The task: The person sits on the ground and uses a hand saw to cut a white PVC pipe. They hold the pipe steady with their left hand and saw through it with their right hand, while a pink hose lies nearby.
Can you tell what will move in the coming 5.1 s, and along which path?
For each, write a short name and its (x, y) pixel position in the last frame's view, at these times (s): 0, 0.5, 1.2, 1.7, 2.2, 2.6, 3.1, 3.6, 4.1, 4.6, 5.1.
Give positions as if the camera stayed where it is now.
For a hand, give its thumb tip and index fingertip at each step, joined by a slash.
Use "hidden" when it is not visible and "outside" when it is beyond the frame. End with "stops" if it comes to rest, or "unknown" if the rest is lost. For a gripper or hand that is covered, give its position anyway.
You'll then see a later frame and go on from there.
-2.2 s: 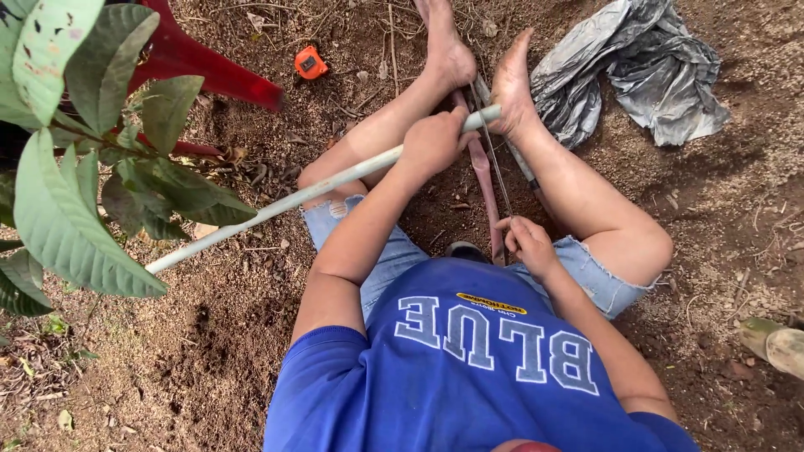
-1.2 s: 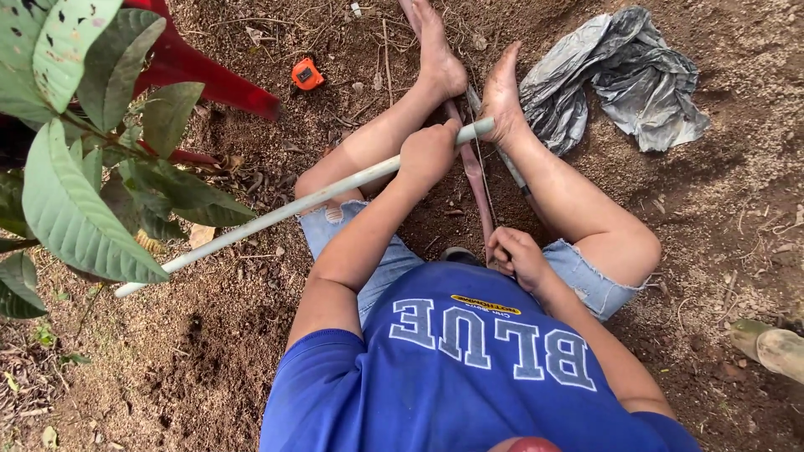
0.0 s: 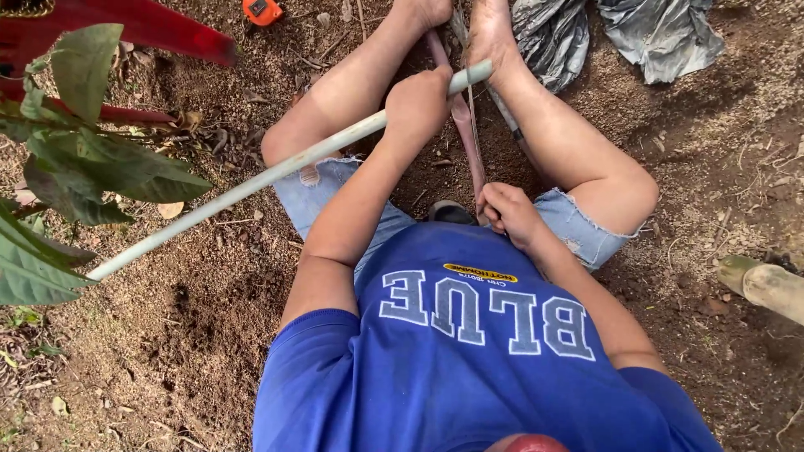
white PVC pipe: (289, 166) (281, 158) (279, 173) (267, 187) (270, 190) (264, 191) (269, 192) (293, 174) (292, 168) (286, 169) (293, 165)
hand saw blade: (475, 131) (480, 109) (471, 116) (473, 122) (471, 122) (464, 117) (461, 106) (470, 115) (467, 113) (466, 85) (460, 114)
left hand: (449, 94)/(440, 89) (451, 107)/(442, 99) (444, 124)/(441, 115) (443, 125)/(437, 114) (444, 125)/(440, 113) (437, 114)/(431, 104) (438, 112)/(430, 98) (436, 105)/(427, 91) (431, 105)/(425, 94) (450, 125)/(444, 112) (430, 90)/(420, 88)
right hand: (486, 190)/(481, 205) (494, 161)/(485, 181) (491, 165)/(478, 190) (492, 173)/(481, 198) (493, 180)/(482, 202) (487, 177)/(479, 199) (492, 172)/(481, 195) (498, 176)/(486, 200) (491, 169)/(482, 197) (488, 147)/(476, 172) (481, 176)/(476, 196)

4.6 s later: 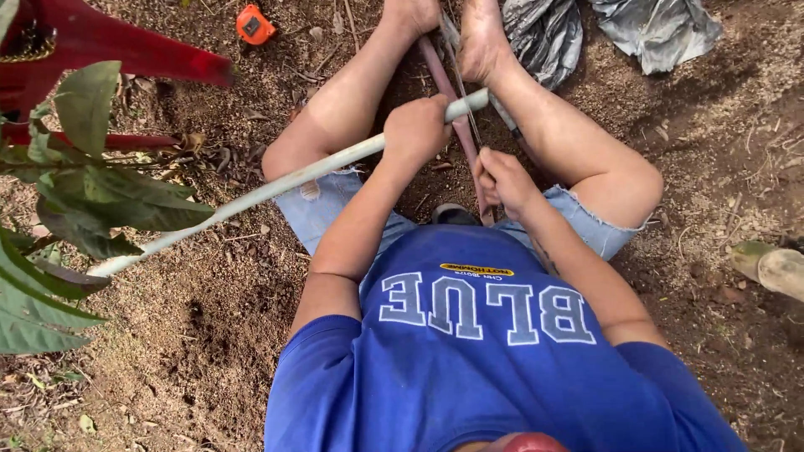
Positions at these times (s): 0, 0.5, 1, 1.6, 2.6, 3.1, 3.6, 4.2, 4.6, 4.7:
white PVC pipe: (289, 182) (296, 178) (294, 177) (292, 177) (281, 190) (273, 189) (275, 194) (273, 194) (260, 198) (263, 200)
hand saw blade: (461, 90) (457, 119) (466, 123) (461, 92) (461, 83) (454, 74) (449, 77) (447, 84) stops
left hand: (447, 131)/(441, 119) (425, 98)/(415, 96) (430, 95)/(415, 96) (432, 94)/(414, 96) (440, 114)/(430, 102) (446, 131)/(440, 121) (445, 145)/(441, 134) (443, 149)/(438, 138) (439, 143)/(433, 135) (435, 131)/(430, 121)
right hand: (487, 150)/(475, 176) (481, 180)/(477, 199) (497, 199)/(490, 183) (501, 178)/(500, 155) (490, 166)/(491, 158) (485, 151)/(485, 148) (483, 157)/(484, 153) (474, 157)/(478, 155) (478, 165)/(481, 159) (480, 169)/(481, 161)

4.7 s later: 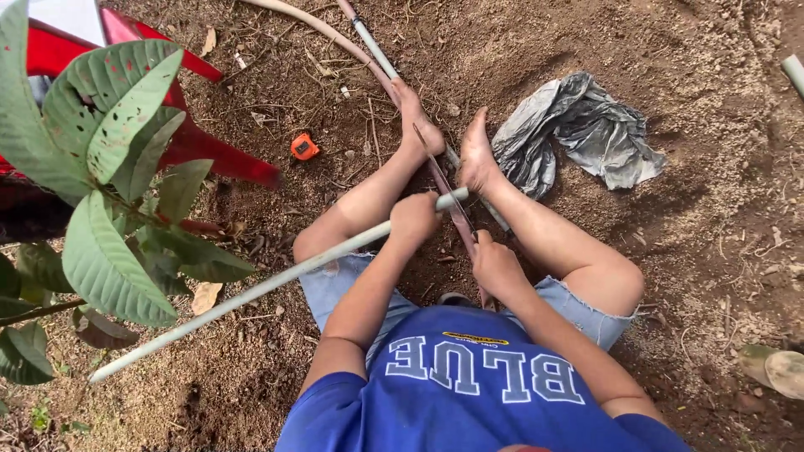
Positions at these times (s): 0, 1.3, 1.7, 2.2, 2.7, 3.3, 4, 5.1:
white PVC pipe: (286, 275) (275, 284) (277, 271) (279, 268) (277, 267) (278, 276) (270, 271) (277, 288)
hand saw blade: (447, 186) (447, 202) (452, 207) (446, 204) (445, 206) (447, 204) (455, 208) (445, 206)
right hand: (477, 249)/(478, 242) (477, 260)/(476, 256) (480, 262)/(482, 258) (482, 265)/(482, 261) stops

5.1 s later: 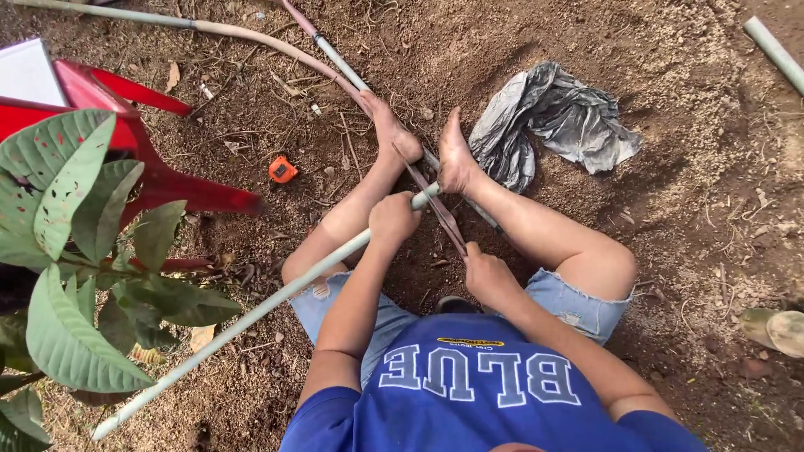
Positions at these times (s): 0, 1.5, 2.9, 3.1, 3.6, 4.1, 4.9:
hand saw blade: (431, 203) (432, 208) (444, 210) (442, 217) (437, 204) stops
left hand: (415, 214)/(410, 207) (420, 227)/(414, 222) (434, 241)/(430, 234) (422, 228)/(416, 222) (434, 242)/(431, 237) (425, 237)/(422, 230) (420, 225)/(418, 216)
right hand: (469, 260)/(470, 257) (476, 265)/(477, 262) (473, 260)/(473, 258) (477, 275)/(476, 272) (473, 260)/(473, 257) (476, 268)/(478, 263) (478, 260)/(478, 255)

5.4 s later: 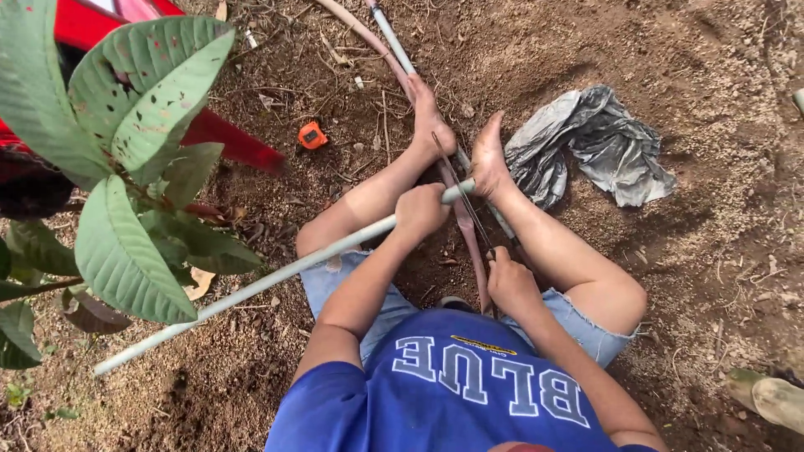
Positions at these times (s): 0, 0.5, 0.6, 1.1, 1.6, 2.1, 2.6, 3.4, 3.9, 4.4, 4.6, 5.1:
white PVC pipe: (290, 270) (293, 264) (290, 265) (303, 251) (307, 252) (305, 249) (295, 254) (296, 265) (297, 262) (288, 268) (296, 259) (302, 262)
hand saw blade: (462, 196) (465, 191) (462, 189) (459, 172) (468, 184) (462, 192) (461, 192) (461, 196) (465, 195) (461, 205) (463, 194) (468, 200)
left hand: (443, 208)/(440, 202) (460, 239)/(458, 231) (460, 237)/(458, 230) (455, 215)/(455, 204) (451, 203)/(448, 192) (434, 186)/(428, 174) (448, 213)/(446, 204) (457, 235)/(457, 227) (455, 226)/(457, 216) (435, 205)/(433, 196) (457, 236)/(458, 227) (461, 247)/(460, 239)
right hand: (494, 263)/(493, 260) (489, 256)/(491, 252) (491, 256)/(493, 252) (494, 237)/(497, 233) (501, 255)/(501, 252) (502, 260)/(500, 256) (486, 260)/(487, 255) (490, 264)/(489, 258) (495, 265)/(493, 261) (493, 273)/(491, 267) (491, 260)/(491, 255) (491, 265)/(492, 261)

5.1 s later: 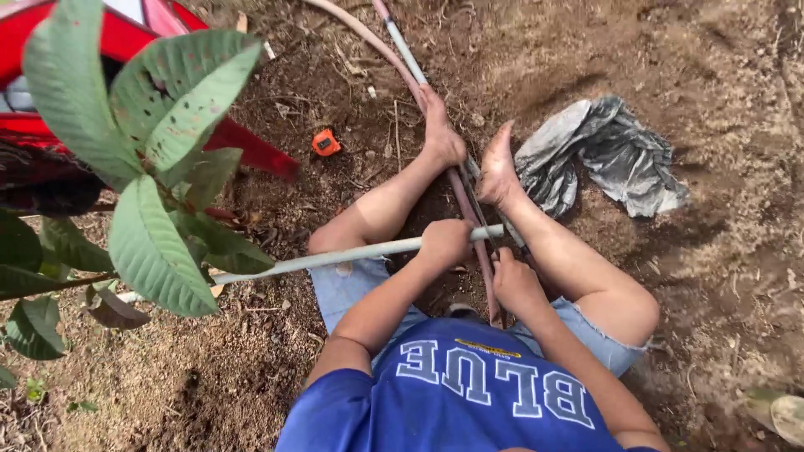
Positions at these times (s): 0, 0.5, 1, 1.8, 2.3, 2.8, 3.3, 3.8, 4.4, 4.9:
white PVC pipe: (309, 261) (298, 271) (292, 278) (297, 268) (284, 268) (322, 277) (332, 287) (349, 292) (334, 282) (320, 239)
hand saw blade: (474, 201) (473, 205) (458, 213) (478, 196) (486, 208) (505, 225) (513, 229) (536, 232) (503, 183) (488, 197)
left hand: (467, 247)/(466, 239) (461, 238)/(458, 232) (442, 219)/(440, 212) (469, 217)/(452, 222) (473, 229)/(449, 229) (466, 209)/(441, 218) (462, 200)/(442, 211) (485, 197)/(463, 193) (467, 194)/(447, 192) (470, 200)/(466, 191)
right hand: (497, 265)/(498, 262) (494, 269)/(495, 265) (492, 276)/(493, 271) (502, 271)/(498, 260) (507, 283)/(507, 270) (517, 301)/(520, 286) (525, 301)/(527, 287) (547, 309)/(549, 297) (523, 258)/(517, 250) (501, 239)/(505, 226)

